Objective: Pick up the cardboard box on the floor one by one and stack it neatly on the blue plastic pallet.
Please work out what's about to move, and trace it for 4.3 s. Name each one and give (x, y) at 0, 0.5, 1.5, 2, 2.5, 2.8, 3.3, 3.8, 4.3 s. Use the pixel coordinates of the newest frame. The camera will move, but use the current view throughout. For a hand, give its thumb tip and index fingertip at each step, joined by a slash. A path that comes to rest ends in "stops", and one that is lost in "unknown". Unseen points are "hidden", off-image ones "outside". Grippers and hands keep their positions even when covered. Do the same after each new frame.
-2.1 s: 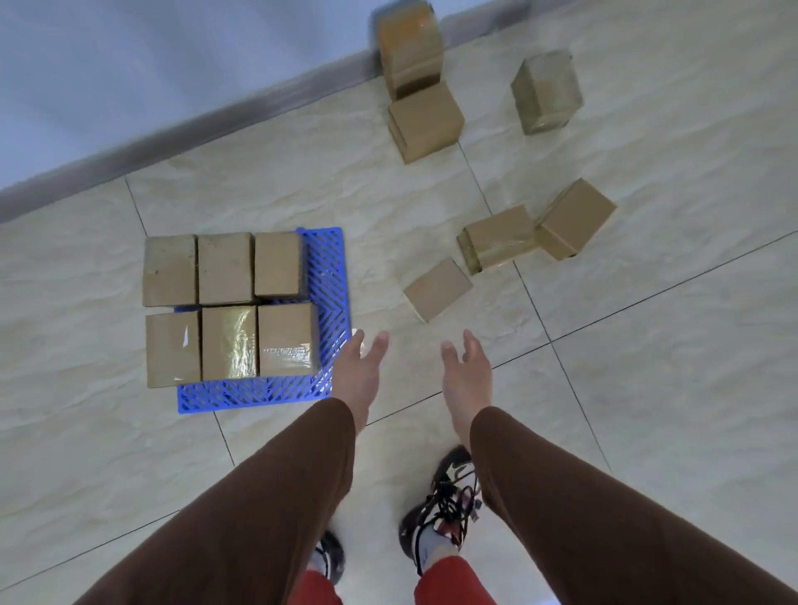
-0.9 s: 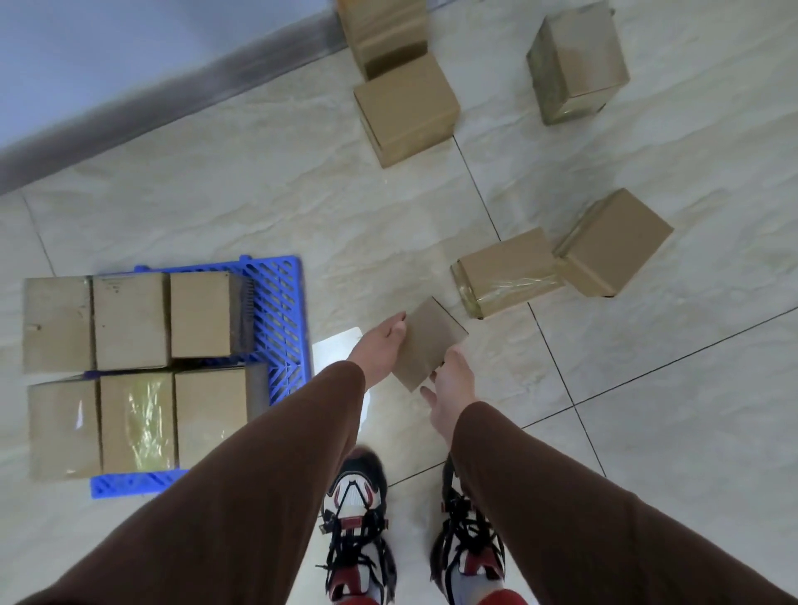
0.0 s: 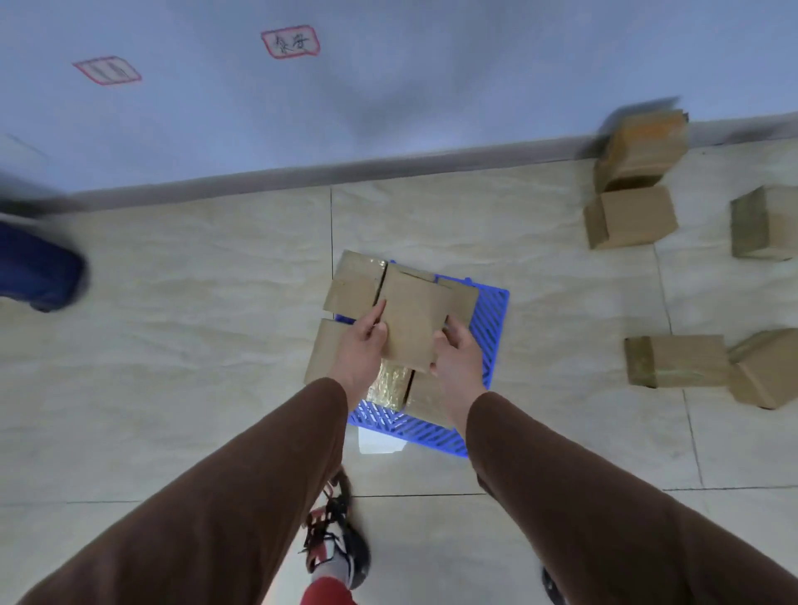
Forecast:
small pale cardboard box: (413, 319) (338, 290) (351, 282) stops
cardboard box with clear tape: (677, 361) (677, 361) (677, 361) (677, 361) (677, 361) (677, 361) (677, 361) (677, 361) (713, 335)
left hand: (382, 327)/(383, 304) (308, 299)/(316, 281) (321, 289)/(320, 270) (372, 307)/(370, 282) (625, 388)/(580, 343) (709, 387)/(660, 347) (746, 336)/(714, 309) (694, 322)/(686, 300) (711, 317)/(698, 304)
right hand: (433, 334)/(435, 313) (349, 317)/(353, 292) (365, 308)/(382, 289) (454, 319)/(476, 307) (716, 419)/(714, 404) outside/(790, 402) outside (730, 381)/(698, 390) (767, 349)/(745, 337)

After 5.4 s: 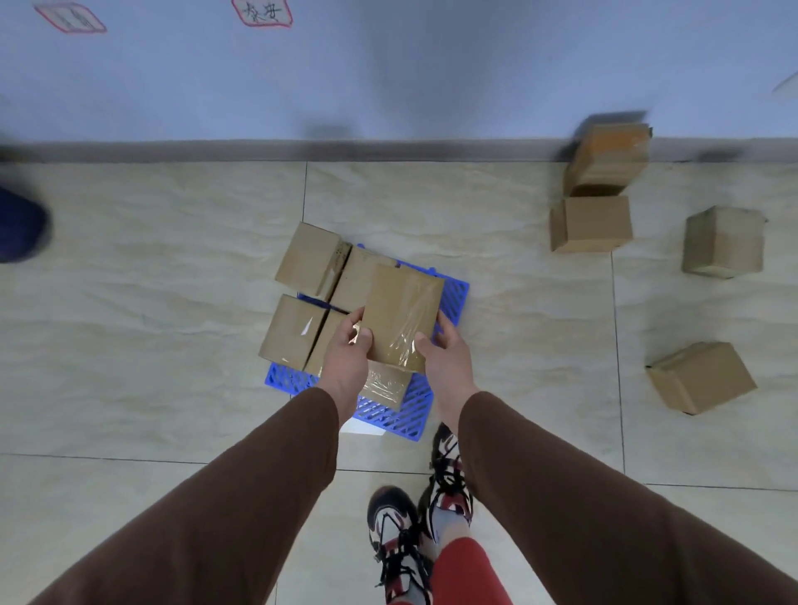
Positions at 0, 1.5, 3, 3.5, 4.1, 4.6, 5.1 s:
cardboard box with clear tape: (401, 317) (361, 279) (354, 278) stops
plain brown cardboard box: (702, 377) (702, 377) (702, 377) (702, 377) (714, 354) (660, 308) (485, 344)
left hand: (367, 331)/(370, 307) (349, 294)/(325, 302) (706, 362)/(671, 354) (704, 331)/(683, 308) (715, 340)/(701, 326) (647, 317)/(632, 291) (459, 370)/(452, 357)
right hand: (416, 336)/(433, 308) (372, 294)/(391, 275) (778, 383)/(766, 377) (796, 407)/outside (755, 366)/(736, 357) (709, 326)/(694, 300) (524, 358)/(512, 347)

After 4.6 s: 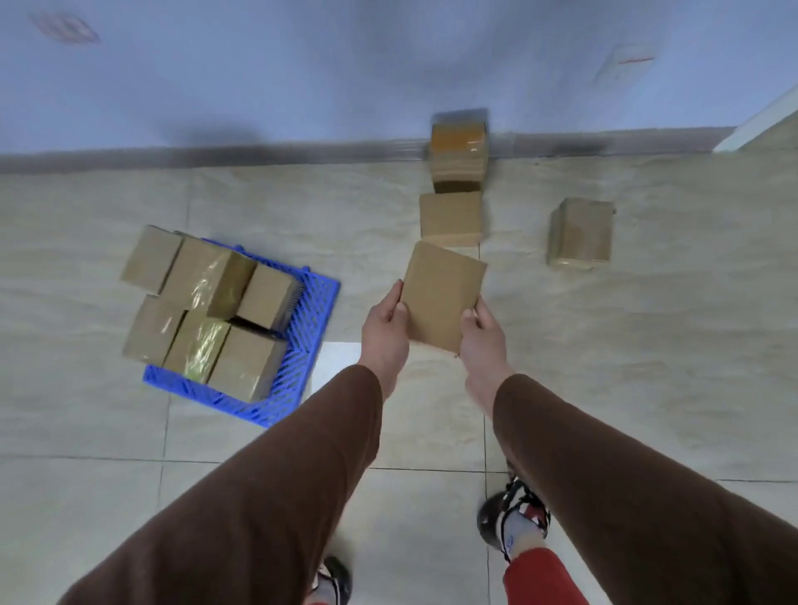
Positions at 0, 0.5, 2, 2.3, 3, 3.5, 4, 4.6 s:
plain brown cardboard box: (441, 297) (270, 333) (257, 293) stops
left hand: (399, 305)/(400, 281) (211, 358)/(219, 347) (235, 312)/(239, 318) (232, 314)/(237, 323) (309, 318)/(290, 303) (417, 274)/(392, 264) (421, 213)/(405, 215) (420, 127)/(409, 146)
right hand: (468, 313)/(465, 289) (283, 346)/(281, 337) (257, 304)/(276, 297) (262, 309)/(289, 300) (387, 325)/(409, 322) (495, 272)/(499, 273) (520, 215)/(516, 223) (506, 131)/(514, 142)

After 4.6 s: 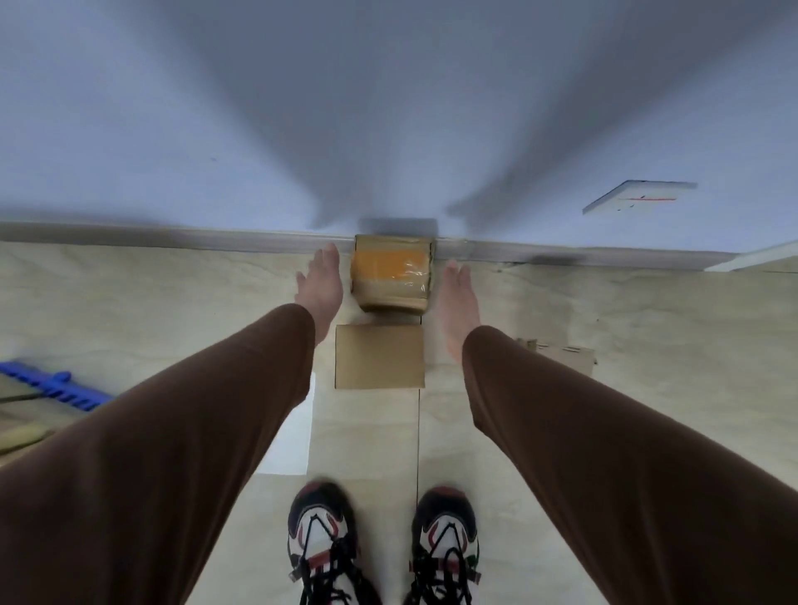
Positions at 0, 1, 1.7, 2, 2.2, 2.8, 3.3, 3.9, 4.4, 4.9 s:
labeled cardboard box with orange tape: (391, 273) (232, 499) outside outside outside outside outside outside outside outside
left hand: (329, 246)/(319, 256) (129, 527)/(143, 502) outside outside outside outside outside outside outside outside
right hand: (456, 263)/(468, 265) (281, 498)/(291, 503) outside outside outside outside outside outside outside outside

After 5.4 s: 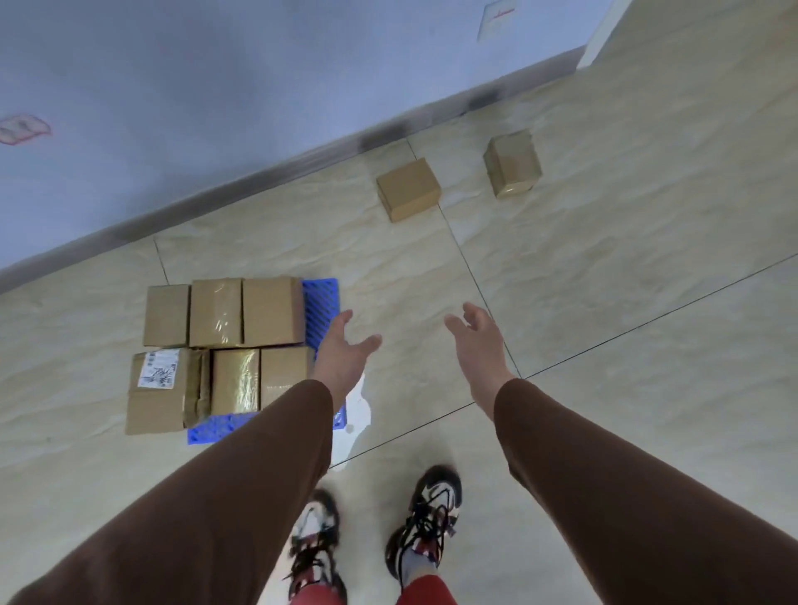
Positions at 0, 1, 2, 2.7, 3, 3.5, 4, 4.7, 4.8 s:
plain brown cardboard box: (408, 190) (408, 190) (416, 182) (398, 190) (355, 250) (262, 366) (223, 405) (219, 385) (219, 385)
left hand: (378, 333)/(350, 307) (418, 196)/(397, 187) (398, 167)/(397, 171) (374, 195)/(369, 192) (331, 262)/(329, 261) (236, 383)/(237, 375) (213, 426)/(207, 426) (214, 411)/(217, 413) (216, 409)/(216, 413)
right hand: (448, 315)/(461, 301) (476, 158)/(481, 160) (431, 171)/(424, 188) (420, 184)/(420, 183) (380, 245)/(379, 239) (284, 371)/(289, 350) (236, 414)/(247, 391) (232, 403)/(247, 382) (233, 402)/(246, 380)

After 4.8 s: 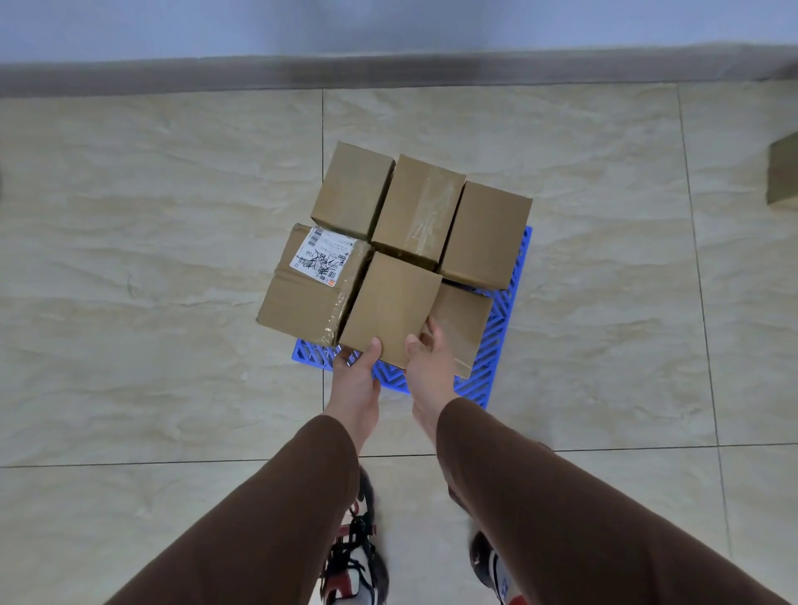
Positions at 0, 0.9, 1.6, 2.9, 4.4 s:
worn grayish cardboard box: (783, 171) (783, 171) (783, 171) (783, 171) (722, 229)
left hand: (381, 339)/(362, 341) (472, 353)/(450, 354) outside outside outside/(773, 225)
right hand: (411, 340)/(426, 315) (551, 353)/(563, 337) outside outside outside

